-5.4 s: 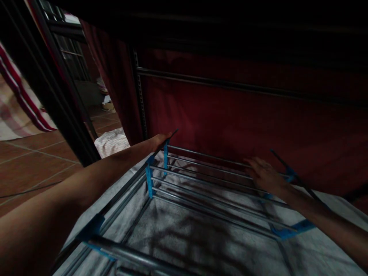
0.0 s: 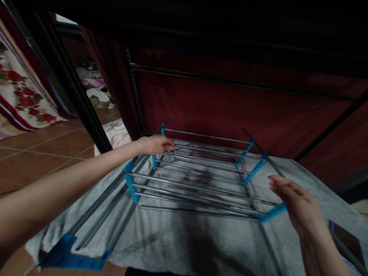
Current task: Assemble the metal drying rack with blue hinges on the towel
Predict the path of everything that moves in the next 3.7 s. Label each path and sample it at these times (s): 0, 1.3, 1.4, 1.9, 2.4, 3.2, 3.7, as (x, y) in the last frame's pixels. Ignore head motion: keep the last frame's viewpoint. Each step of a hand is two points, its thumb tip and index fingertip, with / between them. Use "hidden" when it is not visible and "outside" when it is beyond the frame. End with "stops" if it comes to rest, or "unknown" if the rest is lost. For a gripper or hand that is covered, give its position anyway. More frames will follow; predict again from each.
metal drying rack with blue hinges: (195, 188) (195, 176) (196, 175) (197, 175) stops
left hand: (172, 149)/(174, 150) (233, 173)/(238, 172) (234, 173)/(238, 172) (235, 171)/(238, 172) (252, 173)/(252, 172) (255, 170)/(253, 172) (256, 170)/(253, 172)

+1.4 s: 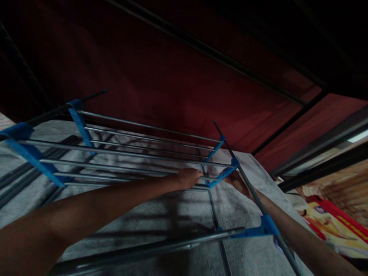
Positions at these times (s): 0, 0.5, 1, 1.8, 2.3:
left hand: (199, 182)/(202, 180) (200, 182)/(203, 181) (218, 182)/(218, 179) (223, 178)/(219, 179) (223, 179)/(219, 179)

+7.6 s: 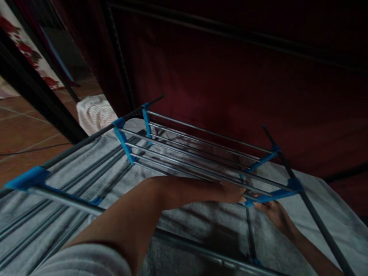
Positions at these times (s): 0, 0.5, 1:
left hand: (245, 201)/(243, 199) (237, 198)/(232, 195) (220, 210)/(226, 213)

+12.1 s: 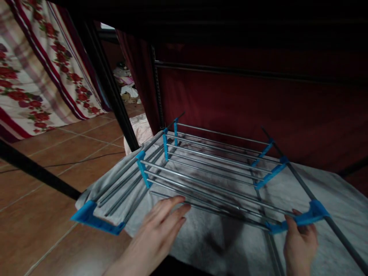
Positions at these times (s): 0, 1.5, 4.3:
metal drying rack with blue hinges: (207, 186) (205, 176) (205, 184)
left hand: (181, 222)/(193, 210) (263, 200)/(271, 199) (243, 200)/(237, 194)
right hand: (288, 215)/(292, 214) (306, 214)/(319, 204) unknown

